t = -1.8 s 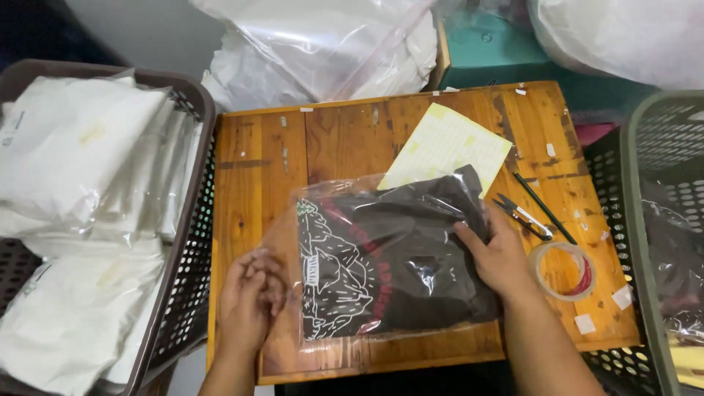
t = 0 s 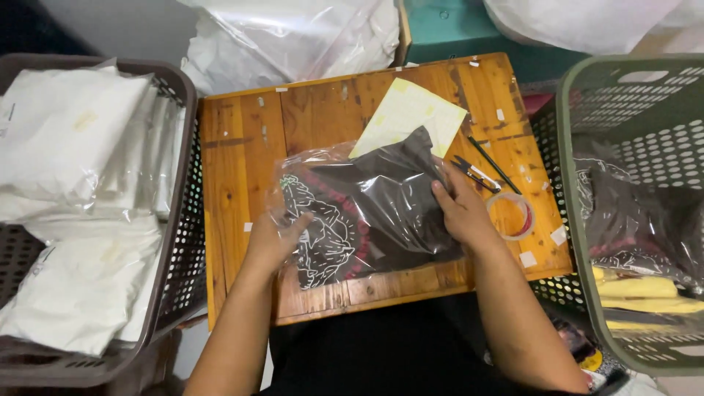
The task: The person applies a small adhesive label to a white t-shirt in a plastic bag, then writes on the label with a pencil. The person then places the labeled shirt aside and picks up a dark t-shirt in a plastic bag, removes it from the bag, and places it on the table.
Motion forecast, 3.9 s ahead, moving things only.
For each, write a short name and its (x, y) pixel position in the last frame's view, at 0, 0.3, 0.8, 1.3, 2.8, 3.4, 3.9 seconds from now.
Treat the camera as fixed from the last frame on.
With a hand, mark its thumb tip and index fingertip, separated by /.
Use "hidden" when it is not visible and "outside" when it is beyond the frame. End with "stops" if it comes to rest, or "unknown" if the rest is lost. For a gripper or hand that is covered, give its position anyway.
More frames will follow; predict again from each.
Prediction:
dark printed t-shirt: (372, 218) (350, 201) (340, 216) (332, 228) (369, 223) (359, 214) (356, 210)
clear plastic bag: (368, 218) (387, 198) (588, 162) (671, 201) (609, 199) stops
left hand: (316, 214)/(304, 218) (281, 218)/(276, 217) unknown
right hand: (430, 182)/(430, 156) (496, 164)/(494, 143) outside outside (421, 186)/(427, 170) (382, 173)/(378, 151) (372, 178)/(375, 171)

